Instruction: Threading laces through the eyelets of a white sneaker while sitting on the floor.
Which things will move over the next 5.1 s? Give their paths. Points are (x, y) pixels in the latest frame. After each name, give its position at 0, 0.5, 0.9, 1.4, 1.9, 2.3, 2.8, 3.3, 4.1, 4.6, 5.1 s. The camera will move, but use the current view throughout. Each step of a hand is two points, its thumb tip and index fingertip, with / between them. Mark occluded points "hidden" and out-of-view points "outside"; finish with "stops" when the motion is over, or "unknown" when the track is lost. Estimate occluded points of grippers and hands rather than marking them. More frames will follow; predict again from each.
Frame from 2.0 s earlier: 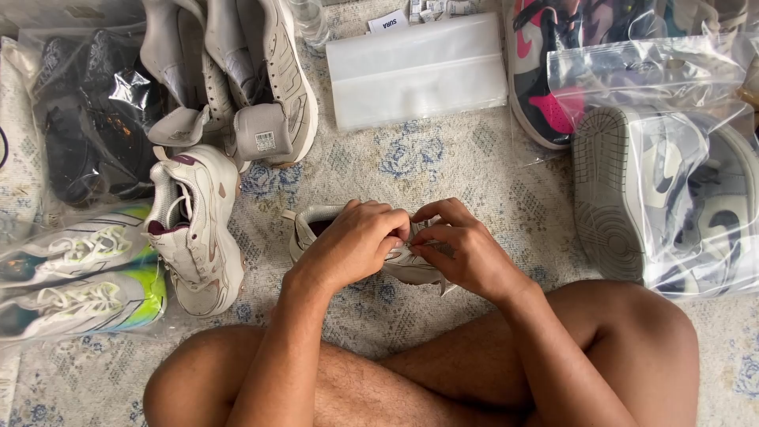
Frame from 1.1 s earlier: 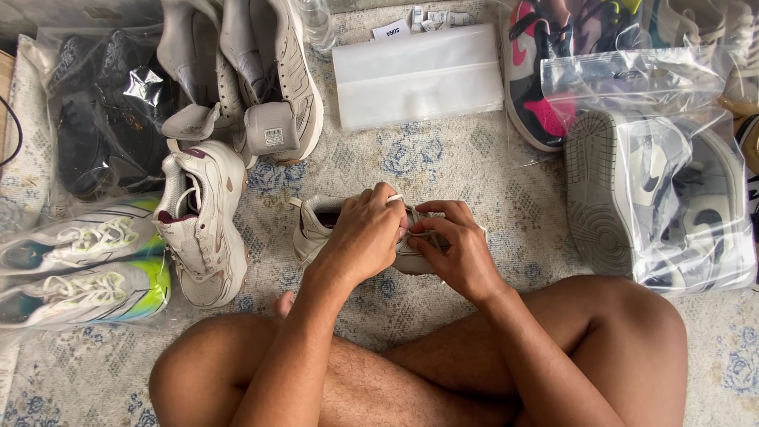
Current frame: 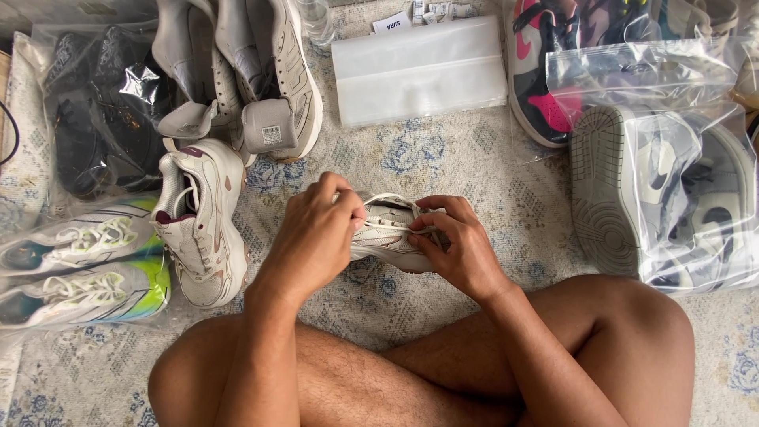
white shoelace: (384, 222) (405, 221) (405, 219) (384, 225) (406, 220) (402, 213) (386, 204) (363, 197) (396, 208) (361, 197) (400, 211)
left hand: (351, 218)/(353, 227) (400, 237)/(404, 228) (396, 226)/(397, 225) (343, 237)/(348, 233) (397, 226)/(400, 227) (395, 211)/(394, 212) (354, 199)/(361, 202) (330, 191)/(325, 175) (380, 199)/(387, 202) (318, 190)/(319, 188) (393, 216)/(399, 202)
right hand: (411, 239)/(416, 231) (413, 242)/(415, 233) (412, 239)/(416, 230) (410, 237)/(415, 229) (411, 238)/(414, 228) (407, 220)/(412, 212) stops

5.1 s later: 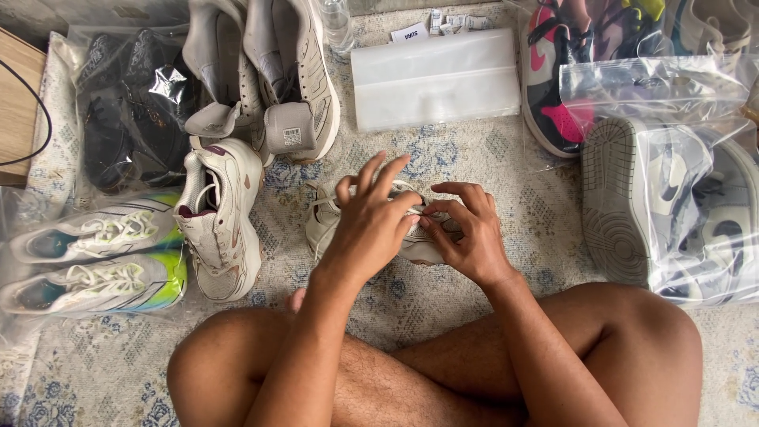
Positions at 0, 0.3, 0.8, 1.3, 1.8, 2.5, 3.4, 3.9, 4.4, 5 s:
white sneaker with maroon lining: (401, 227) (400, 227) (397, 227) (398, 228) (405, 229) (417, 220) (420, 211) (424, 214) (418, 214) (416, 211)
white shoelace: (415, 211) (417, 215) (399, 204) (403, 204) (420, 212) (446, 232) (427, 232) (433, 238) (428, 236) (416, 223)
left hand: (408, 216)/(414, 202) (407, 214)/(412, 213) (377, 206)/(378, 207) (378, 207)/(379, 211) (407, 232)/(401, 214) (414, 229)/(427, 222) (400, 236)/(411, 221) (411, 250)/(413, 244) (411, 249)/(412, 247) (400, 238)/(400, 236)
right hand: (423, 218)/(428, 212) (423, 219)/(428, 213) (423, 218)/(426, 210) (407, 240)/(425, 203) (412, 245)/(440, 203) (437, 272)/(464, 200) (416, 272)/(464, 222) (455, 255)/(453, 239) (436, 257)/(434, 249) (420, 258)/(425, 249)

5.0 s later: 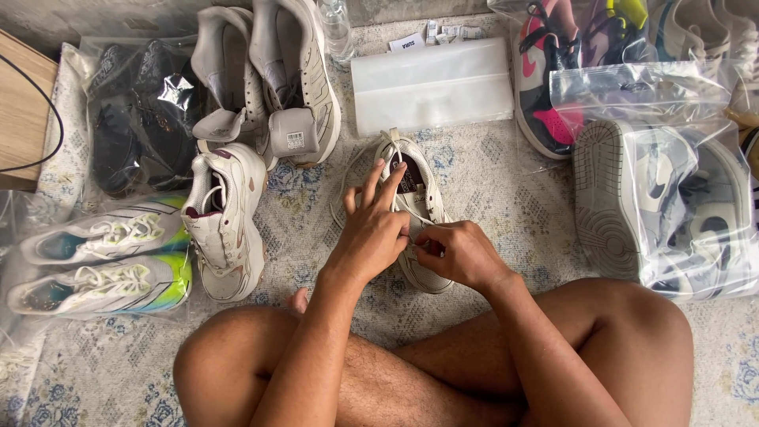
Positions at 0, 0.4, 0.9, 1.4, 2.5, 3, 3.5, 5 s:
left hand: (400, 238)/(400, 236) (403, 237)/(409, 238) (403, 243)/(409, 234) (408, 240)/(398, 242) (402, 241)/(393, 244) (419, 249)/(418, 247) (403, 242)/(407, 233) (407, 245)/(401, 244)
right hand: (419, 256)/(423, 248) (417, 261)/(425, 250) (419, 257)/(424, 247) (422, 252)/(426, 245) (436, 253)/(438, 243) (436, 252)/(447, 250) (423, 257)/(428, 254) (417, 258)/(427, 247)

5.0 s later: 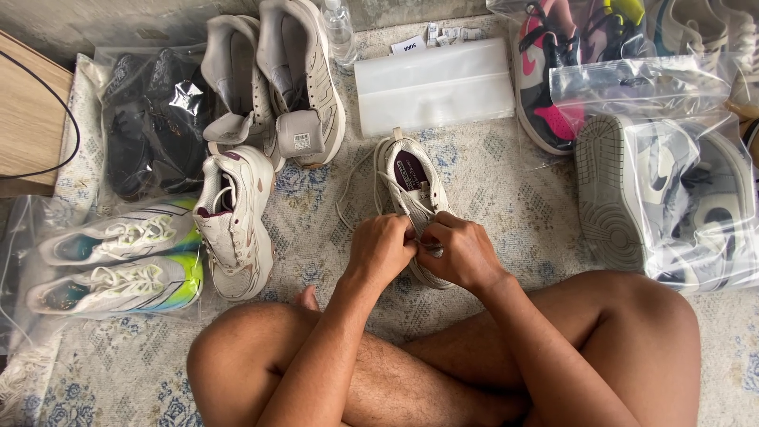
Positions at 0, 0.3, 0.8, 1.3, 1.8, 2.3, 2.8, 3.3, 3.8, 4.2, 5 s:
white shoelace: (414, 221) (415, 221) (415, 220) (415, 222) (416, 222) (416, 228) (428, 236) (424, 233) (427, 232) (435, 237) (440, 232)
left hand: (410, 243)/(405, 241) (407, 238)/(407, 238) (410, 238)/(409, 234) (411, 244)/(407, 238) (410, 242)/(412, 238) (405, 237)/(401, 236) (404, 235)/(408, 232) (409, 249)/(417, 219) (409, 240)/(420, 221) (418, 244)/(423, 226) (436, 247)/(431, 248)
right hand: (420, 255)/(430, 244) (419, 251)/(428, 244) (421, 249)/(428, 244) (423, 253)/(431, 246) (423, 253)/(429, 247) (424, 255)/(433, 248) (449, 244)/(452, 237) (440, 250)/(451, 245) (443, 250)/(454, 244) (457, 247)/(460, 236) (449, 251)/(457, 244)

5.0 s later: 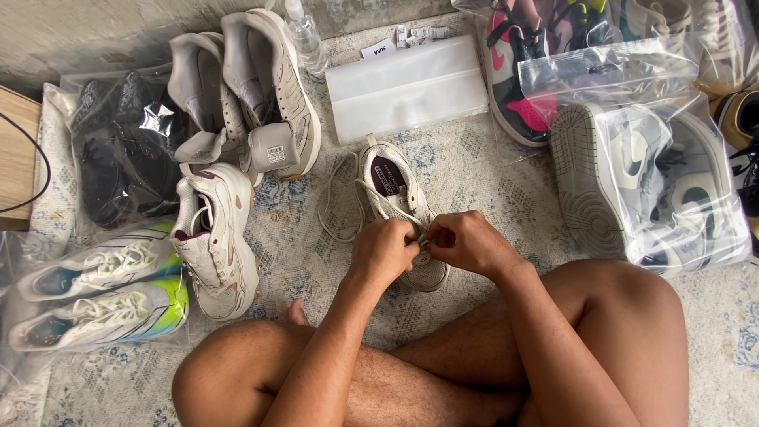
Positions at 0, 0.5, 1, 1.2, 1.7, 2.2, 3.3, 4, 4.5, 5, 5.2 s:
left hand: (417, 249)/(412, 250) (404, 252)/(402, 251) (398, 252)/(404, 240) (405, 242)/(404, 243) (404, 242)/(405, 244) (402, 242)/(408, 242) (395, 254)/(401, 242) (412, 250)/(407, 250) (411, 248)/(406, 249) (411, 220)/(422, 215) (412, 220)/(419, 221)

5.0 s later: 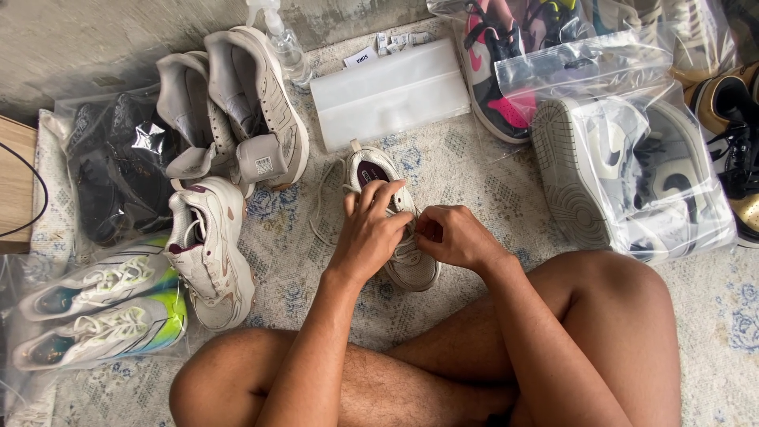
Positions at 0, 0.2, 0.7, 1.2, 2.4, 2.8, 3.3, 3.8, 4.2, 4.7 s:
white shoelace: (408, 235) (409, 234) (404, 234) (400, 234) (385, 234) (377, 234) (381, 221) (371, 214) stops
left hand: (397, 224)/(407, 218) (399, 225)/(404, 225) (400, 226)/(394, 227) (386, 234)/(381, 231) (357, 235)/(355, 235) (343, 236)/(345, 237) (354, 212)/(347, 208) (327, 201)/(324, 204) (343, 203)/(330, 205) (349, 194)/(337, 204)
right hand: (420, 242)/(427, 235) (418, 246)/(427, 236) (411, 256)/(415, 248) (411, 251)/(417, 246) (408, 248)/(410, 243) (406, 247)/(410, 242) (402, 244)/(415, 238) (411, 235)/(417, 233) (403, 232)/(407, 228) (403, 223)/(407, 222)

